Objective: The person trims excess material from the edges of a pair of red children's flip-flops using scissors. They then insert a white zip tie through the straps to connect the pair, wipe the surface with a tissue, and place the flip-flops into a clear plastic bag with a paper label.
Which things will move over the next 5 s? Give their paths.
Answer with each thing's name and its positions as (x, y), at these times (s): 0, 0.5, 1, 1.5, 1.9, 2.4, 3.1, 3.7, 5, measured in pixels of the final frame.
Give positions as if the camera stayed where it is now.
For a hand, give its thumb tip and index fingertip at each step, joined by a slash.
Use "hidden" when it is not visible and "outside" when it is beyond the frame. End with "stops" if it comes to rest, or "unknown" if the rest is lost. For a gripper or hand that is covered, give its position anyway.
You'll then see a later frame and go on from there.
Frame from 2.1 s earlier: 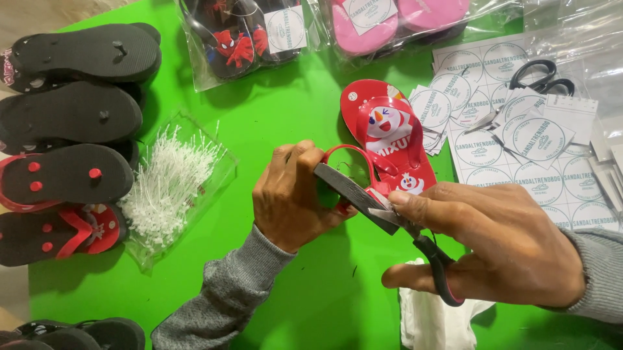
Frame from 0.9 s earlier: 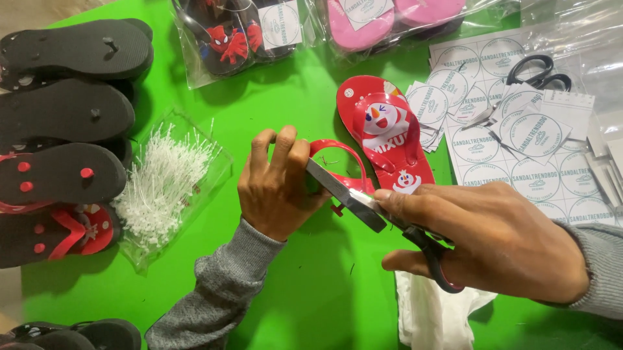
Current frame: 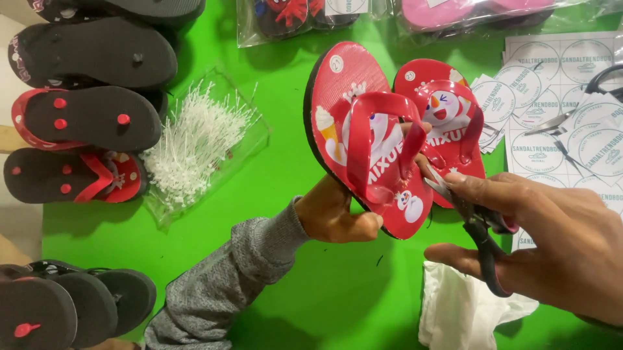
red snowman flip-flop: (366, 141) (373, 135) (335, 113) (335, 107) (327, 100) (330, 103) (335, 106) (344, 111) (355, 119)
black scissors with pink-lined handles: (467, 216) (470, 213) (440, 203) (424, 198) (430, 192) (433, 198) stops
left hand: (392, 219)/(420, 157) (377, 199)/(402, 162) (350, 153)/(346, 158) (328, 145)/(370, 124) (354, 138)/(348, 106) (359, 148)/(352, 112) (378, 163)/(351, 124) (384, 170)/(359, 121) (396, 183)/(370, 121)
right hand: (437, 263)/(458, 182) (438, 261)/(450, 180) (425, 223)/(422, 174) (405, 208)/(401, 172) (407, 208)/(414, 163) (406, 214)/(415, 168) stops

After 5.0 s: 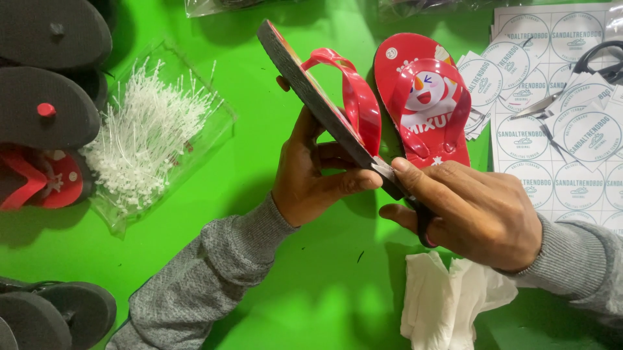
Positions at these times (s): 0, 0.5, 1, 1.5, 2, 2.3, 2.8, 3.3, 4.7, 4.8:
red snowman flip-flop: (331, 107) (333, 108) (335, 112) (336, 110) (304, 95) (306, 93) (310, 93) (303, 93) (310, 97) (311, 97)
left hand: (379, 181)/(349, 108) (381, 185)/(351, 115) (385, 190)/(357, 119) (384, 184)/(358, 124) (336, 141)/(331, 109) (336, 143)/(336, 113) (343, 149)/(333, 105) (319, 135)/(342, 126) (330, 138)/(347, 126) (331, 138)/(347, 124)
right hand: (387, 210)/(400, 163) (385, 211)/(401, 163) (388, 208)/(404, 163) (385, 212)/(406, 159) (386, 214)/(398, 164) (386, 211)/(394, 166) (390, 205)/(395, 165) (385, 211)/(394, 168) (390, 204)/(400, 169) (394, 194)/(399, 167)

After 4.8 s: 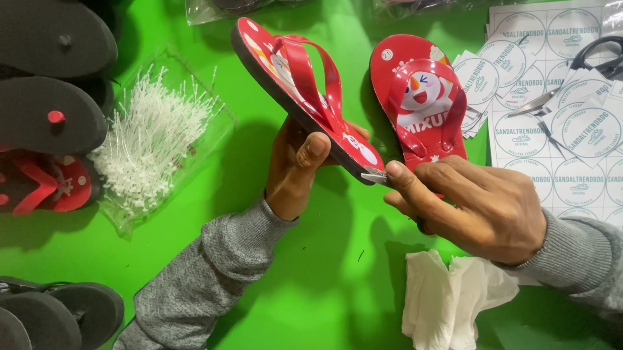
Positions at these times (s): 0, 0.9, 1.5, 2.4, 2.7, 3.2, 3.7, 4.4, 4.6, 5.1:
red snowman flip-flop: (307, 99) (318, 102) (326, 100) (325, 100) (324, 99) (325, 107) (333, 108) stops
left hand: (326, 138)/(343, 125) (333, 156)/(356, 107) (344, 160)/(372, 137) (350, 166)/(373, 144) (351, 166)/(375, 146) (328, 153)/(366, 110) (338, 159)/(374, 120) (344, 162)/(378, 124) (343, 162)/(377, 123) (348, 166)/(384, 151)
right hand: (391, 192)/(393, 166) (385, 198)/(393, 169) (388, 194)/(390, 174) (385, 203)/(389, 176) (390, 200)/(391, 175) (381, 197)/(390, 175) (387, 190)/(389, 182) (395, 181)/(388, 184) (397, 180)/(388, 183) (383, 198)/(389, 184)

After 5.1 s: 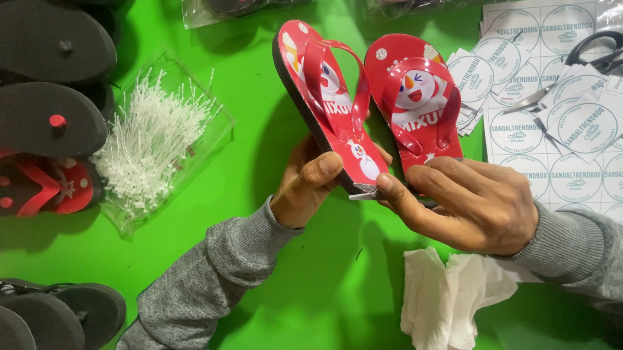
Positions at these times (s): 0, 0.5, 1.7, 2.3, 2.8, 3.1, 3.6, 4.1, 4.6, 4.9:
red snowman flip-flop: (329, 107) (325, 104) (333, 107) (340, 111) (341, 110) (341, 111) (339, 108) (325, 103) (337, 108) (341, 107)
left hand: (341, 164)/(378, 149) (345, 164)/(372, 147) (331, 153)/(372, 127) (337, 159)/(378, 152) (341, 160)/(378, 150) (346, 164)/(377, 146) (346, 163)/(376, 146) (312, 150)/(365, 152) (323, 154)/(373, 153) (325, 151)/(375, 156)
right hand: (377, 196)/(382, 182) (382, 192)/(382, 178) (390, 173)/(382, 182) (395, 178)/(382, 187) (385, 187)/(384, 187) (380, 193)/(384, 187) (384, 186)/(382, 183) (375, 202)/(381, 179) (391, 172)/(380, 185) (395, 169)/(379, 185)

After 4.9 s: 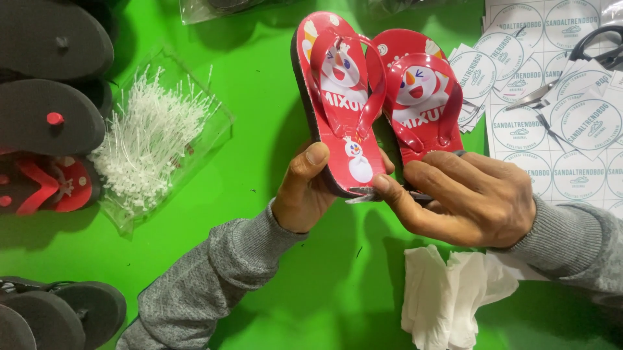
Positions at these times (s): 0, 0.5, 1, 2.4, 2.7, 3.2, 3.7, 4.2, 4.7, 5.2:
red snowman flip-flop: (340, 104) (342, 105) (345, 105) (342, 97) (344, 98) (349, 101) (350, 103) stops
left hand: (324, 149)/(375, 153) (326, 151)/(377, 153) (338, 156)/(380, 155) (312, 138)/(370, 158) (317, 142)/(333, 105) (317, 146)/(342, 118) (318, 148)/(345, 125) (320, 148)/(348, 124) (321, 150)/(342, 116) (326, 152)/(347, 121)
right hand: (395, 167)/(379, 183) (396, 166)/(378, 184) (389, 173)/(378, 186) (395, 163)/(372, 174) (385, 171)/(377, 177) (384, 175)/(376, 179) (383, 179)/(376, 181) (378, 179)/(377, 182) (382, 175)/(377, 183) (394, 168)/(375, 184)

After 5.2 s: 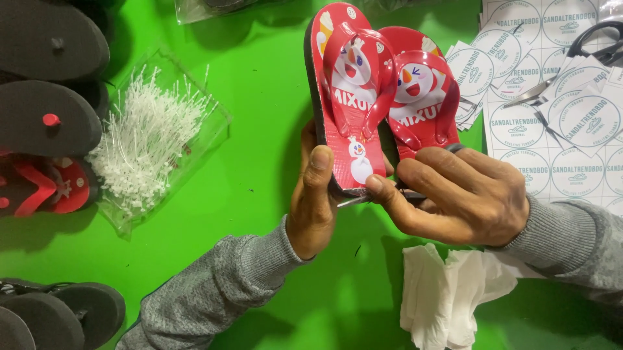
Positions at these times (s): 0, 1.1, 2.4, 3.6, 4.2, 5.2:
red snowman flip-flop: (351, 101) (343, 96) (346, 97) (333, 88) (345, 88) (357, 89)
black scissors with pink-lined handles: (398, 194) (397, 190) (396, 189) (407, 175) stops
left hand: (323, 151)/(344, 120) (312, 145)/(343, 120) (318, 146)/(340, 119) (301, 137)/(367, 141) (301, 139)/(341, 103) (315, 126)/(355, 115)
right hand: (392, 167)/(372, 183) (381, 165)/(371, 177) (387, 161)/(369, 178) (368, 188)/(395, 149) (372, 186)/(391, 147) (377, 183)/(388, 151)

